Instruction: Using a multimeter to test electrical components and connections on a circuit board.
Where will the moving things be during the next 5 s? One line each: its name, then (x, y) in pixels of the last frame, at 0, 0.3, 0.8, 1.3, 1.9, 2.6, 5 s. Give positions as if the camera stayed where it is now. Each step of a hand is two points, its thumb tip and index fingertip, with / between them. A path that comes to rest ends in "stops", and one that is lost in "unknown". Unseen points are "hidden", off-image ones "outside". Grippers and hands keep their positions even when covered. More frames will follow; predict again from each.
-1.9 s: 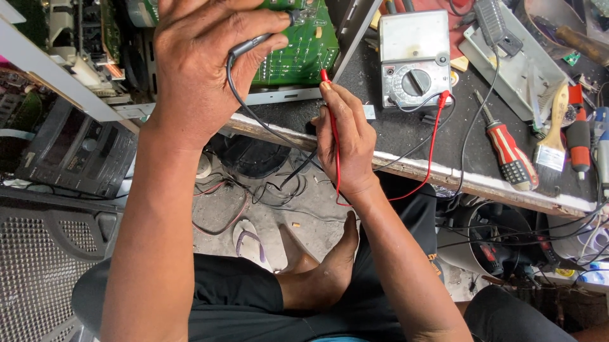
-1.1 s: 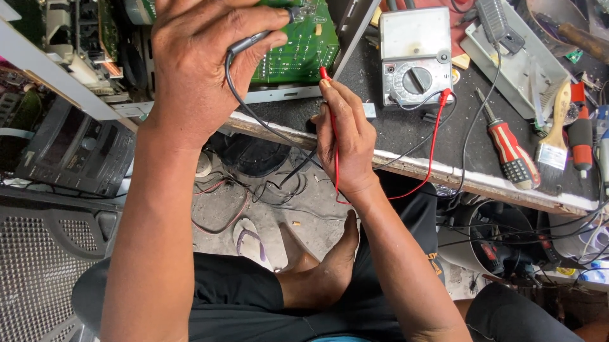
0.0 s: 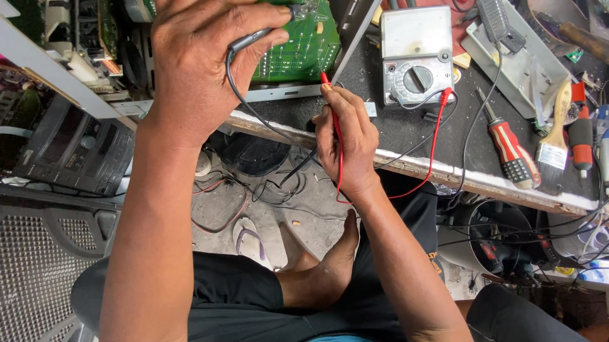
right hand: (330, 110)/(324, 90) (331, 109)/(323, 90) (336, 110)/(330, 94) (338, 109)/(332, 91) (336, 109)/(333, 90) stops

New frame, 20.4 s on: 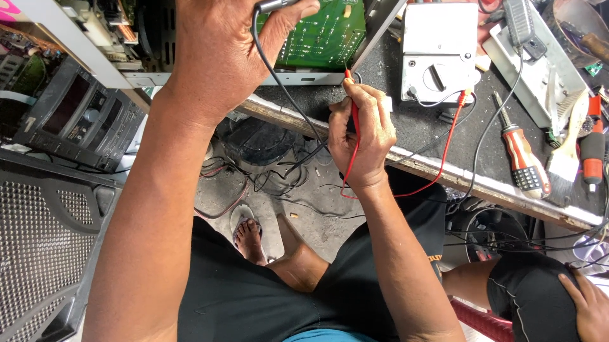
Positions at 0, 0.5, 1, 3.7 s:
red multimeter probe: (352, 94) (350, 95) (280, 217) (276, 243)
right hand: (351, 99)/(345, 86) (351, 103)/(344, 88) (264, 234)/(254, 217) (279, 246)/(275, 247)

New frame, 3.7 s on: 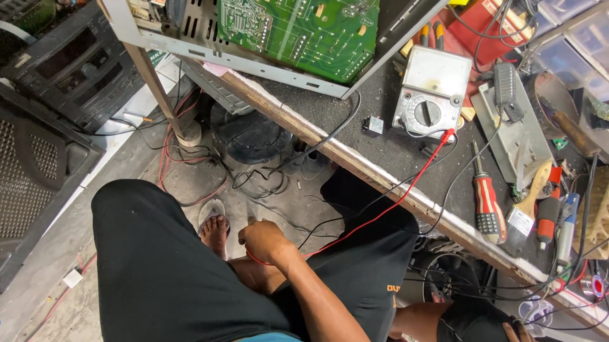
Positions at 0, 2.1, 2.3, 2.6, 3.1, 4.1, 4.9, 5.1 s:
red multimeter probe: (247, 242) (249, 242) (248, 242) (248, 241) (225, 226) (344, 168) (267, 189) (366, 137)
right hand: (249, 245)/(246, 246) (252, 243)/(247, 245) (252, 242)/(247, 244) (253, 242)/(248, 245) (215, 233)/(208, 233) (331, 187)/(320, 170) (278, 201)/(264, 176) (363, 156)/(359, 117)

